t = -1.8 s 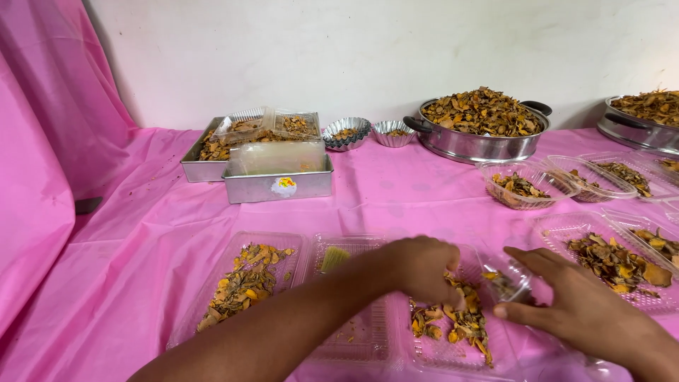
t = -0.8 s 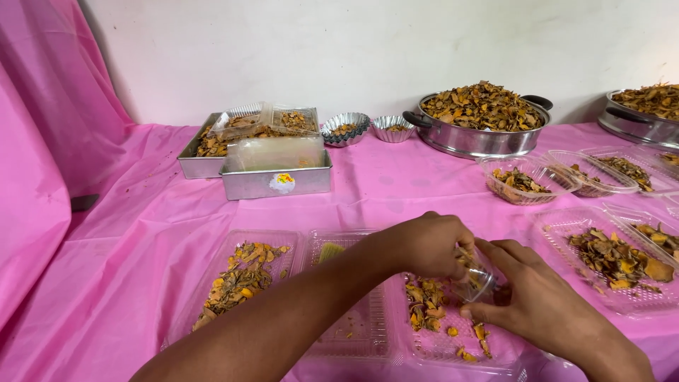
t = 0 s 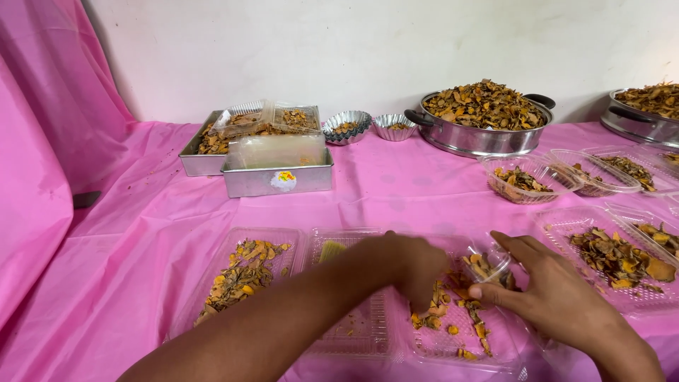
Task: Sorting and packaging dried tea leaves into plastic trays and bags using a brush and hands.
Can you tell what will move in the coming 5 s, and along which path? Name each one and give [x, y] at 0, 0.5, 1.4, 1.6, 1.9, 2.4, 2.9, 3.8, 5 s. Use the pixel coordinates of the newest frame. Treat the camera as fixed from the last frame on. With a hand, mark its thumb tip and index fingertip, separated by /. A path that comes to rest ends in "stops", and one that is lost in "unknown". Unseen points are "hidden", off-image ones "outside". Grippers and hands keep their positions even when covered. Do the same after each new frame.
small clear plastic zip bag: [496, 276] [525, 304] [526, 313] [525, 317] [527, 318] [523, 316] [521, 313] [544, 301] [499, 290]
handful of dried yellow-brown leaves: [440, 306] [459, 304] [475, 313] [474, 319] [478, 319] [479, 315] [482, 322] [469, 316] [460, 272]
left hand: [419, 311]/[428, 285] [445, 319]/[463, 283] [485, 322]/[468, 302] [478, 363]/[474, 298] [487, 362]/[476, 297] [489, 331]/[471, 301] [503, 363]/[470, 306] [468, 345]/[473, 310] [466, 280]/[475, 284]
right hand: [472, 292]/[496, 233] [479, 274]/[479, 268] [493, 267]/[478, 274] [485, 269]/[467, 274] [487, 270]/[469, 274] [489, 271]/[475, 283] [491, 273]/[474, 279] [528, 326]/[524, 261] [490, 319]/[487, 258]

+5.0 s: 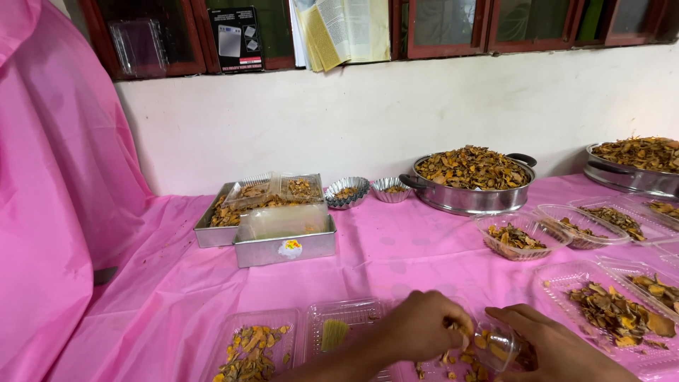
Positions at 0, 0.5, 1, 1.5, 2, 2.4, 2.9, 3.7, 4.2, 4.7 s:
small clear plastic zip bag: [504, 348] [485, 342] [486, 337] [547, 331] [551, 336] [559, 338] [581, 349] outside [569, 375] [508, 348]
handful of dried yellow-brown leaves: [458, 331] [461, 327] [472, 331] [472, 365] [486, 368] [481, 376] [477, 368] outside [477, 377] [458, 306]
left hand: [465, 339]/[474, 342] [488, 323]/[479, 323] [475, 297]/[482, 298] outside/[454, 328] outside/[473, 351] [478, 367]/[467, 349] [482, 379]/[471, 357] outside/[472, 371] [461, 375]/[477, 376] [470, 325]/[473, 330]
right hand: [499, 380]/[488, 314] [463, 369]/[461, 311] [464, 358]/[471, 290] [564, 291]/[540, 268] [568, 300]/[542, 265] [574, 304]/[545, 267] [563, 330]/[545, 268] outside/[543, 320] outside/[529, 328] [497, 379]/[489, 311]

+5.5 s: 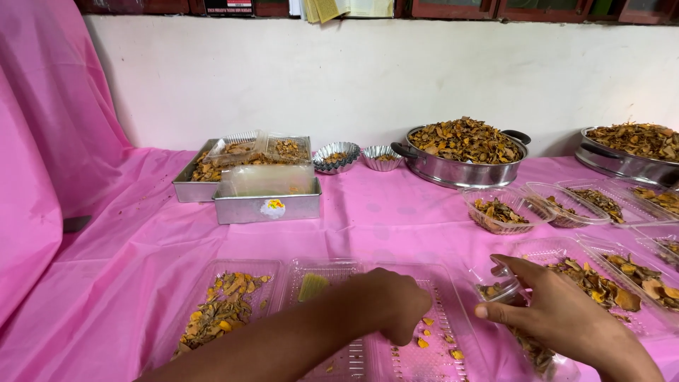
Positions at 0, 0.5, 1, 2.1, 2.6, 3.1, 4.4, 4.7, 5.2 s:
handful of dried yellow-brown leaves: [424, 333] [424, 333] [424, 333] [434, 339] [456, 345] [461, 355] [463, 355] [463, 356] [460, 351]
left hand: [394, 329]/[398, 325] [388, 316]/[394, 321] [387, 321]/[397, 325] [433, 330]/[425, 323] [440, 342]/[457, 346] [436, 344]/[440, 348] [436, 338]/[437, 346] outside/[454, 349] [463, 347]/[458, 333]
right hand: [476, 311]/[497, 264] [478, 318]/[496, 266] [479, 317]/[496, 265] [481, 322]/[495, 271] [479, 323]/[493, 271] [479, 327]/[493, 274] [487, 319]/[499, 264] [488, 319]/[500, 265] [484, 325]/[493, 271]

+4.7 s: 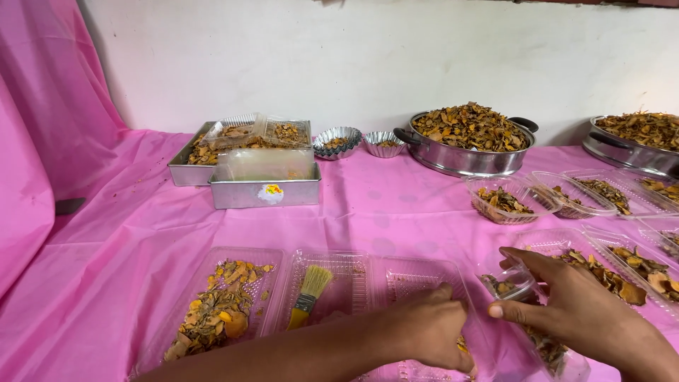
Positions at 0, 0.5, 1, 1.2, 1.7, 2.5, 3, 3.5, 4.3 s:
small clear plastic zip bag: [522, 306] [517, 308] [511, 303] [507, 304] [522, 308] [507, 306] [520, 308] stops
left hand: [474, 373]/[453, 338] [461, 337]/[456, 322] [469, 261]/[459, 262] [496, 270]/[485, 277] [443, 340]/[433, 324] [486, 267]/[497, 270] [437, 326]/[421, 311] [393, 312]/[403, 315] [407, 299]/[410, 312]
right hand: [488, 310]/[503, 255] [483, 316]/[495, 261] [479, 318]/[491, 259] [474, 311]/[485, 280] [486, 306]/[501, 251] [471, 312]/[485, 276] [483, 309]/[498, 249] [482, 312]/[495, 255] [483, 314]/[494, 255]

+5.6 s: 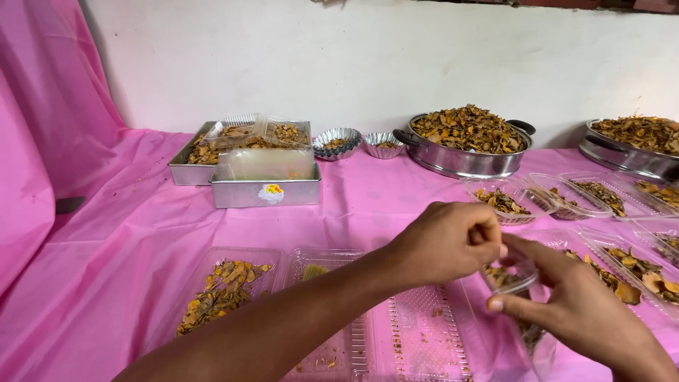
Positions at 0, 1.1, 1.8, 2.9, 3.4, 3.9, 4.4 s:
small clear plastic zip bag: [522, 302] [535, 299] [520, 339] [523, 366] [514, 371] [535, 367] [528, 376]
left hand: [502, 250]/[493, 252] [495, 236]/[497, 239] [487, 302]/[492, 307] outside/[514, 331] outside/[514, 351] outside/[528, 346] outside/[519, 365]
right hand: [488, 307]/[497, 238] [496, 306]/[520, 229] [533, 338]/[513, 278] [523, 354]/[501, 341] [515, 363]/[508, 379] [529, 368]/[511, 338] [522, 373]/[506, 360]

